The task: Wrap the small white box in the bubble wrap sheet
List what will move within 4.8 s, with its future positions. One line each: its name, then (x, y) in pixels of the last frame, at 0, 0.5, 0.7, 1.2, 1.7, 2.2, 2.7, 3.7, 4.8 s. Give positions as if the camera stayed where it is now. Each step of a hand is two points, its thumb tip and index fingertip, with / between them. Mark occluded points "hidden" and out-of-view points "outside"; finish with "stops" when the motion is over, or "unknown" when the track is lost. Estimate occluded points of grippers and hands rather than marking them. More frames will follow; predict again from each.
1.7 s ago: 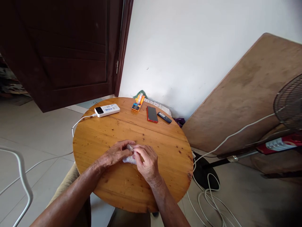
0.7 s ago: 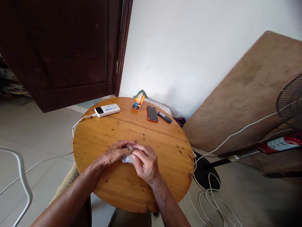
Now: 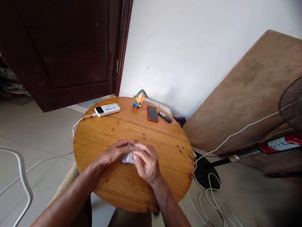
left hand: (130, 151)/(136, 146) (131, 150)/(136, 146) (131, 150)/(135, 146) (130, 150)/(134, 140) (129, 151)/(134, 140) (132, 150)/(135, 141) (134, 154)/(135, 141) (134, 151)/(132, 138) (133, 152)/(135, 139)
right hand: (137, 156)/(132, 155) (136, 156)/(131, 153) (136, 157)/(131, 155) (135, 156)/(133, 144) (136, 156)/(133, 145) (136, 152)/(133, 146) (137, 154)/(134, 146) (141, 148)/(139, 143) (135, 137)/(137, 131)

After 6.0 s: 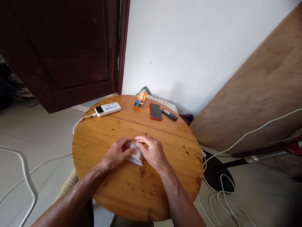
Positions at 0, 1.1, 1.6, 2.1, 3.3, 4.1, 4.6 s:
left hand: (136, 149)/(135, 141) (131, 149)/(134, 143) (130, 150)/(138, 146) (126, 142)/(130, 138) (132, 148)/(135, 143) stops
right hand: (139, 142)/(133, 139) (141, 160)/(131, 149) (139, 161)/(129, 151) (150, 156)/(148, 144) (140, 153)/(134, 148) stops

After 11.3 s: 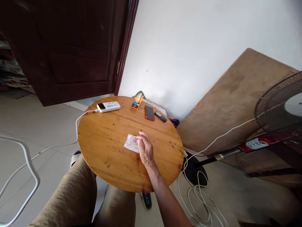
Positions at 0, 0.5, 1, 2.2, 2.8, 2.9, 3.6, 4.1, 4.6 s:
small white box with red logo: (133, 143) (131, 143) (130, 143) (135, 136) (136, 139) (133, 140) (132, 143) (134, 143) (134, 138)
right hand: (140, 139)/(134, 141) (141, 140)/(135, 139) (139, 141)/(135, 139) (142, 127)/(139, 127) (146, 122)/(143, 126) (146, 122)/(143, 127) (142, 128)/(143, 122) (142, 129)/(143, 135) unknown

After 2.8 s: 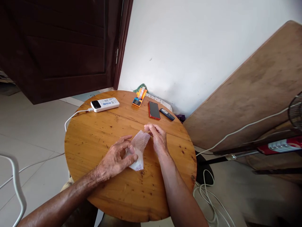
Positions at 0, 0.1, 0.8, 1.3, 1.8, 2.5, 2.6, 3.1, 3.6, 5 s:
small white box with red logo: (136, 158) (132, 160) (131, 160) (134, 160) (134, 153) (133, 151) (135, 147) (135, 147) (135, 147) (161, 140)
bubble wrap sheet: (138, 149) (136, 153) (136, 151) (134, 153) (135, 147) (138, 143) (137, 142) (138, 139) (137, 138) (134, 148)
left hand: (135, 155)/(133, 154) (134, 153)/(130, 156) (135, 152)/(136, 147) (132, 139)/(136, 137) (136, 136)/(134, 128) (126, 135)/(127, 137) (125, 131)/(125, 133) (130, 132)/(129, 125) (127, 140)/(134, 134) (138, 168)/(139, 137)
right hand: (149, 124)/(146, 128) (149, 124)/(146, 129) (145, 131)/(146, 123) (144, 133)/(146, 140) unknown

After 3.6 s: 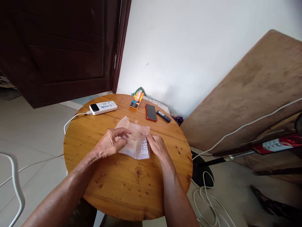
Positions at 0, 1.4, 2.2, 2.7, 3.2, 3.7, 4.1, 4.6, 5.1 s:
small white box with red logo: (131, 146) (156, 141) (163, 144) (163, 144) (163, 144) (162, 143) (162, 143) (145, 138) (129, 148)
bubble wrap sheet: (134, 139) (131, 149) (131, 149) (131, 149) (131, 149) (131, 149) (132, 150) (126, 148) (126, 147)
left hand: (124, 141)/(130, 135) (135, 168)/(136, 138) (135, 169)/(138, 140) (131, 146)/(128, 136) (132, 150)/(131, 135) (135, 161)/(136, 143) (135, 164)/(135, 144) (134, 165)/(136, 140) unknown
right hand: (147, 131)/(146, 144) (158, 142)/(159, 139) (139, 137)/(136, 132) (139, 137)/(140, 132) (140, 137)/(140, 132) (151, 135)/(154, 126) (160, 139)/(164, 132) (142, 139)/(145, 128) (129, 146)/(128, 133)

